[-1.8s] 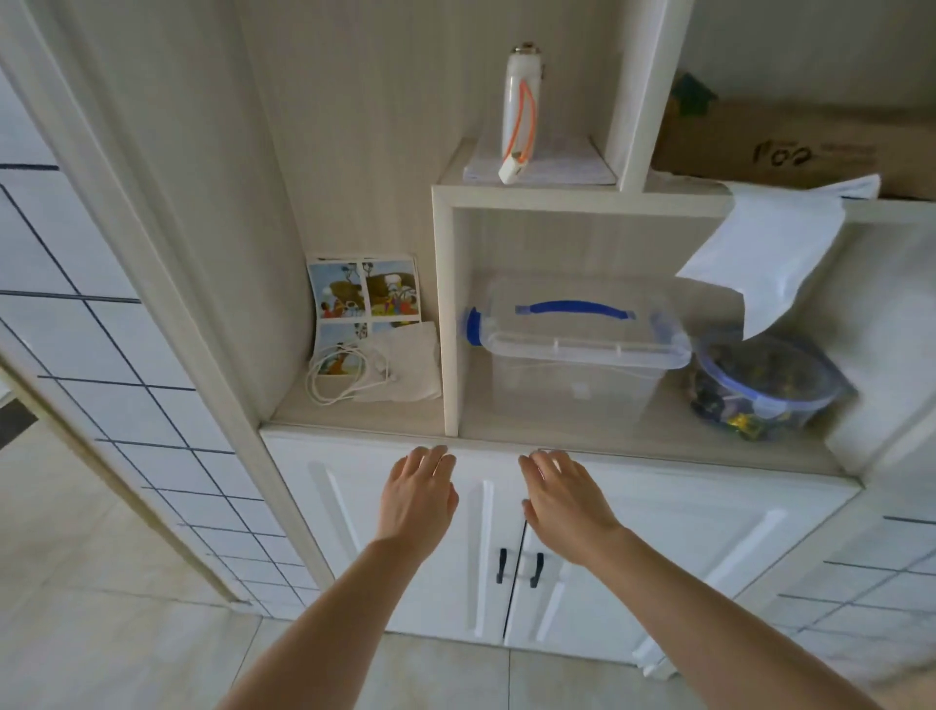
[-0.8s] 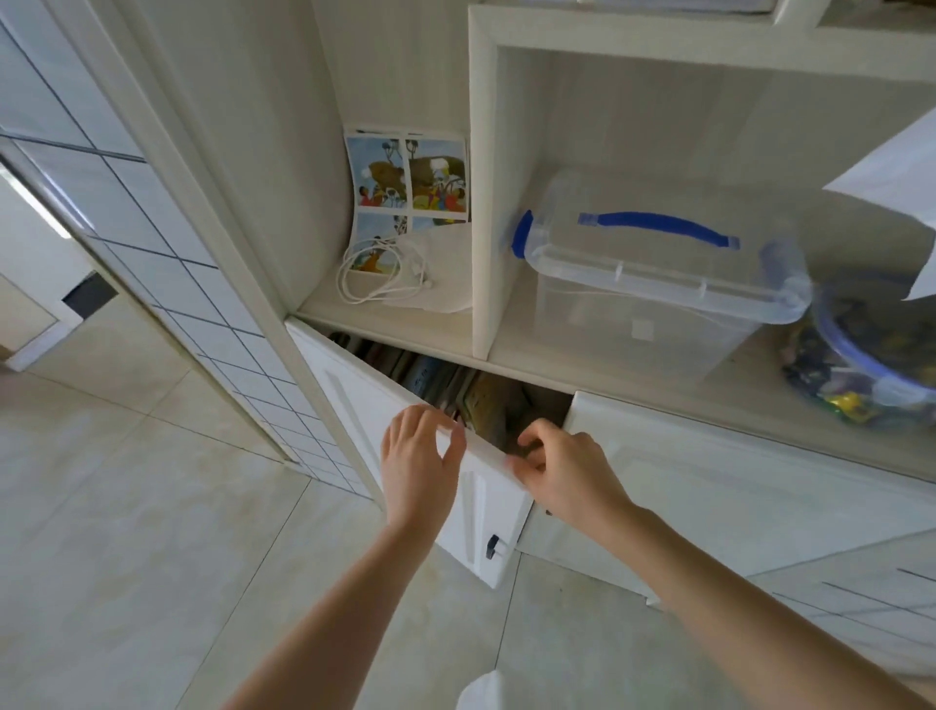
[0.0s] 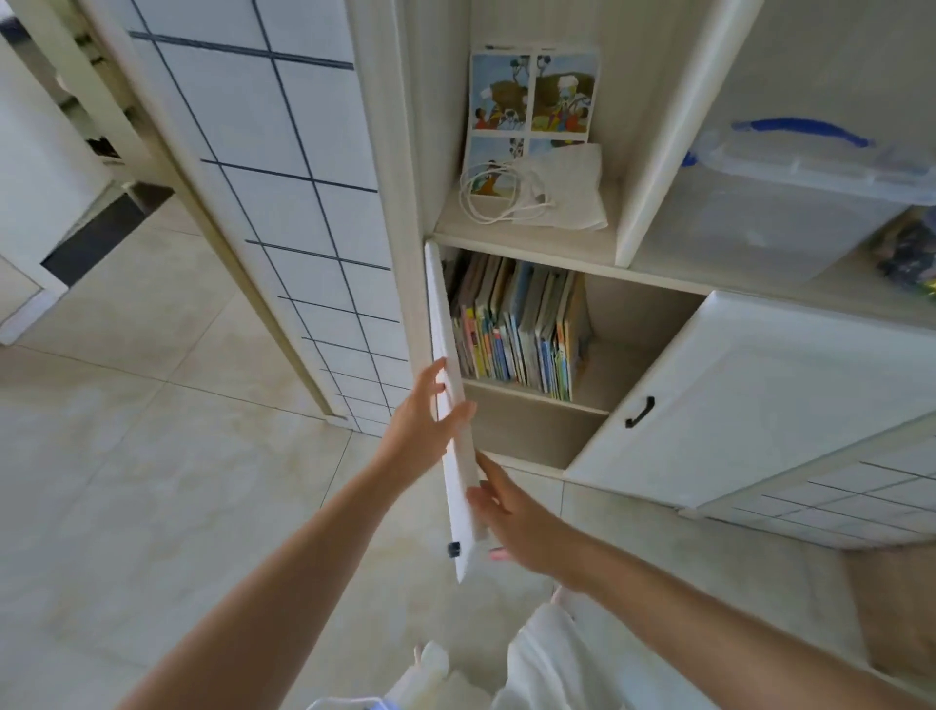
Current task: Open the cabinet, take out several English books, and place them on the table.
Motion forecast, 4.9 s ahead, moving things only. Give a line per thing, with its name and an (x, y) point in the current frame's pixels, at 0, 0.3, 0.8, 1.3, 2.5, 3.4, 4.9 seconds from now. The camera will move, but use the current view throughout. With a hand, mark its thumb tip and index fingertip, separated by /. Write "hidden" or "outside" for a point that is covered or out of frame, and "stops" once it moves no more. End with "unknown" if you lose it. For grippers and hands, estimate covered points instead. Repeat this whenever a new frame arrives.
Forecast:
white cabinet door with black handle: (450, 417) (400, 411) (380, 412) (347, 440) stops
stack of books with orange English textbook cover: (563, 340) (563, 340) (563, 340) (563, 340) (561, 343) (578, 326) (534, 394)
left hand: (473, 401)/(444, 355) (361, 408)/(365, 362) (300, 398)/(313, 374) (401, 332)/(415, 319) (557, 374)/(543, 348) (583, 356)/(560, 345) (533, 422)/(512, 401)
right hand: (464, 483)/(464, 441) (300, 476)/(341, 438) (246, 458)/(296, 436) (476, 401)/(476, 405) (545, 332)/(549, 338) (558, 340)/(575, 323) (558, 381)/(555, 349)

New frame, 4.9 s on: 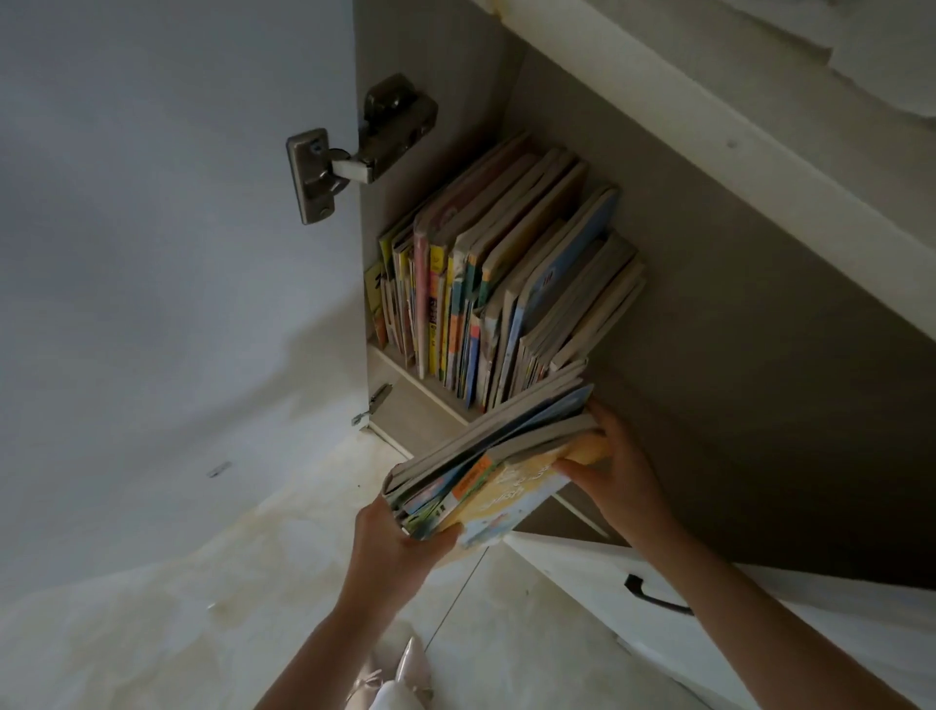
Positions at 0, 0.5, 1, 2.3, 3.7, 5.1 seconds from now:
stack of books with orange English textbook cover: (497, 461) (495, 645) outside hidden hidden hidden
left hand: (462, 531)/(439, 475) (425, 688)/(408, 572) outside/(332, 703) unknown
right hand: (550, 465)/(574, 399) (563, 518)/(606, 406) (520, 705)/(528, 500) unknown

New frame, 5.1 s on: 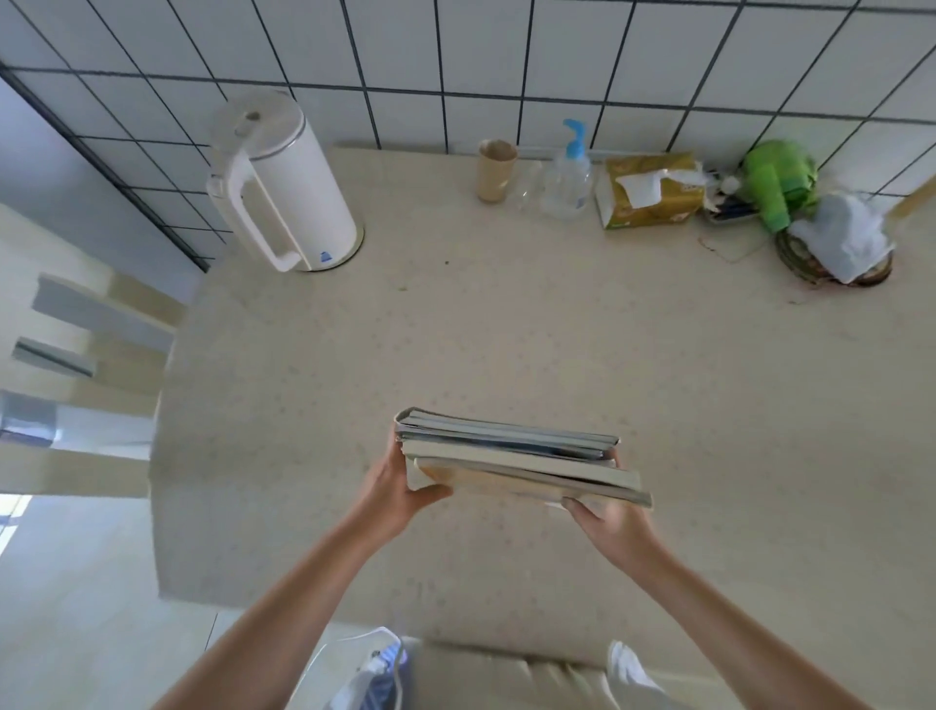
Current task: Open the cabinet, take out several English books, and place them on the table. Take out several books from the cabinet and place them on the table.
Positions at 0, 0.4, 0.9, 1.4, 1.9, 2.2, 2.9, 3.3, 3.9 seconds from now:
stack of books with orange English textbook cover: (515, 460) (519, 446) (488, 412) (472, 413) (473, 411) (465, 413) (465, 413) hidden hidden
left hand: (452, 493)/(427, 429) (442, 472)/(429, 428) (424, 440)/(411, 408) (409, 440)/(413, 422) (409, 444)/(408, 411) (453, 437)/(460, 414) outside outside unknown
right hand: (562, 496)/(582, 452) (558, 485)/(565, 467) (529, 423)/(533, 415) (514, 436)/(535, 409) (534, 454)/(536, 420) (576, 505)/(586, 465) outside outside unknown

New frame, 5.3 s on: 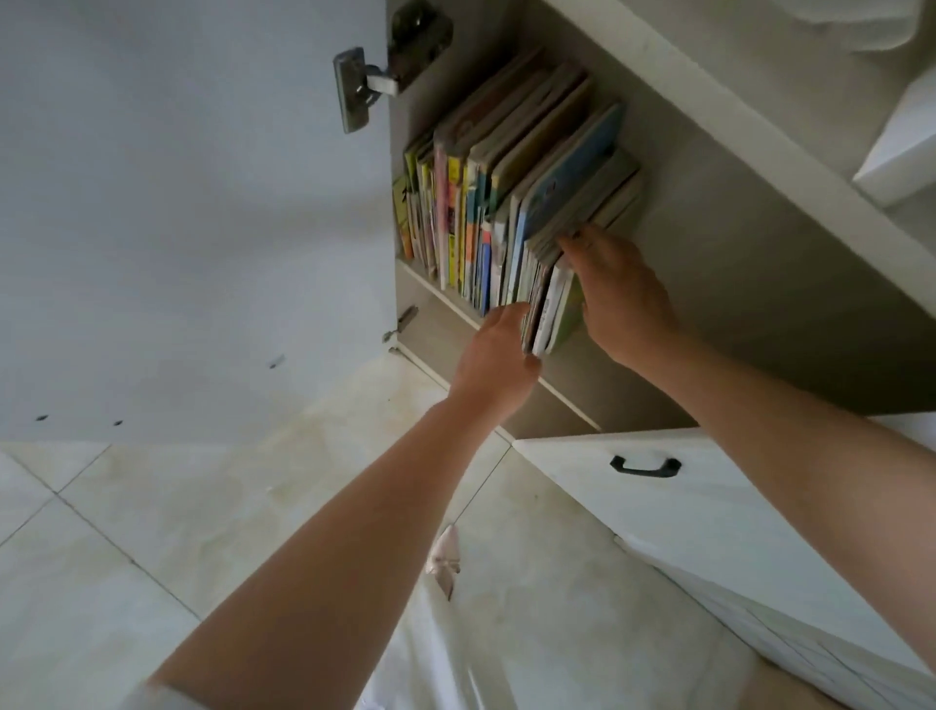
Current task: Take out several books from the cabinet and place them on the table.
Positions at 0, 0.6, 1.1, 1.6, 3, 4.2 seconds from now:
stack of books with green back cover: (573, 263) (598, 274) (600, 274) (597, 271) (588, 280) (526, 338)
left hand: (531, 355)/(525, 295) (554, 350)/(543, 289) (564, 367)/(548, 298) (555, 355)/(537, 297) (559, 361)/(516, 289) (479, 369)/(468, 325)
right hand: (584, 298)/(561, 238) (604, 307)/(581, 243) (604, 313)/(582, 235) (608, 316)/(583, 249) (573, 335)/(544, 261) (553, 352)/(597, 253)

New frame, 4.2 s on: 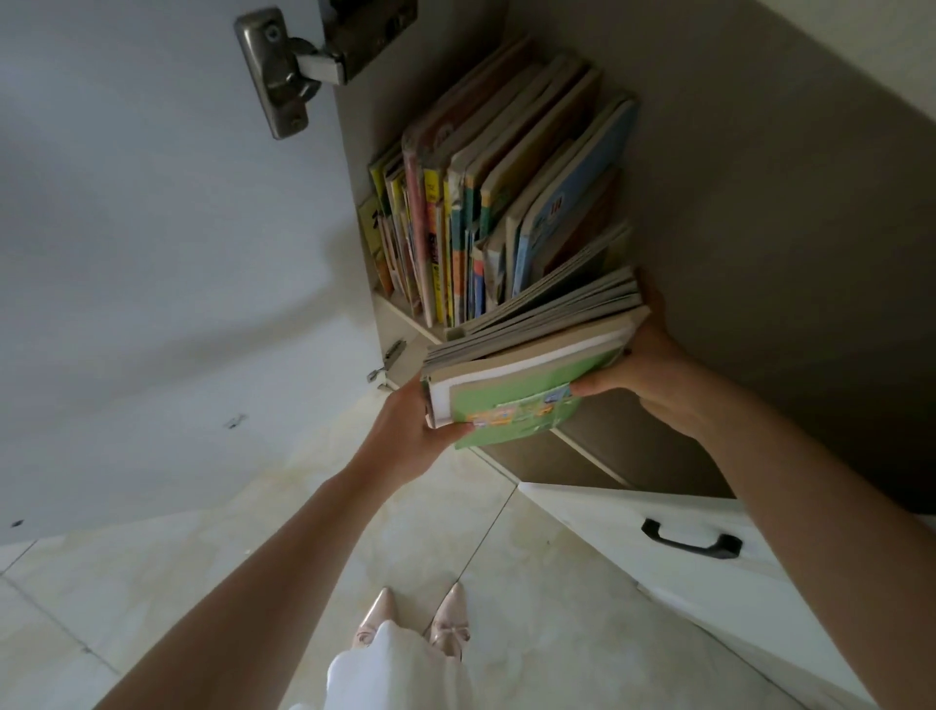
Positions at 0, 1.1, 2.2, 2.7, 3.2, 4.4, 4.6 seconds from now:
stack of books with green back cover: (526, 373) (486, 451) hidden hidden hidden hidden hidden
left hand: (474, 425)/(459, 370) (448, 513)/(438, 433) unknown
right hand: (566, 405)/(610, 277) (551, 429)/(581, 353) unknown

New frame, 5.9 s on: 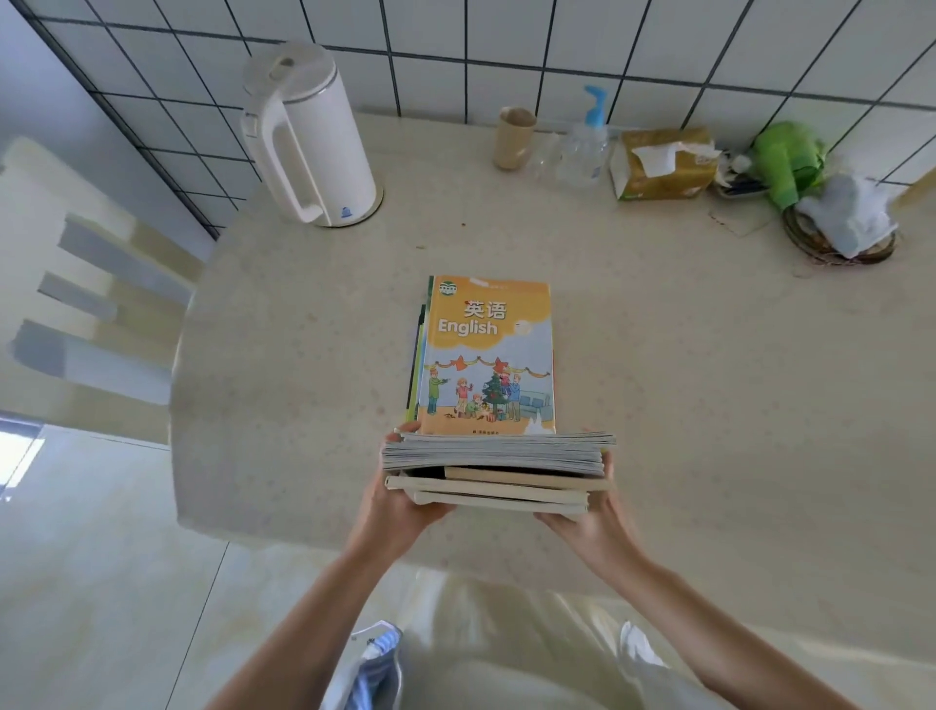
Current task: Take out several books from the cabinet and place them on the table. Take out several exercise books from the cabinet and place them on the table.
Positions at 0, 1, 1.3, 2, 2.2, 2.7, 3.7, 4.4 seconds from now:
stack of books with green back cover: (497, 471) (488, 374) (494, 378) (479, 368) (479, 368) (472, 364) (472, 364) hidden
left hand: (464, 496)/(429, 437) (454, 371)/(435, 380) (462, 372)/(437, 375) (449, 366)/(427, 363) (448, 365)/(426, 364) (438, 362)/(419, 344) outside outside
right hand: (534, 511)/(558, 456) (519, 370)/(538, 377) (530, 384)/(553, 380) (521, 367)/(528, 360) (516, 366)/(530, 366) (550, 388)/(568, 362) outside unknown

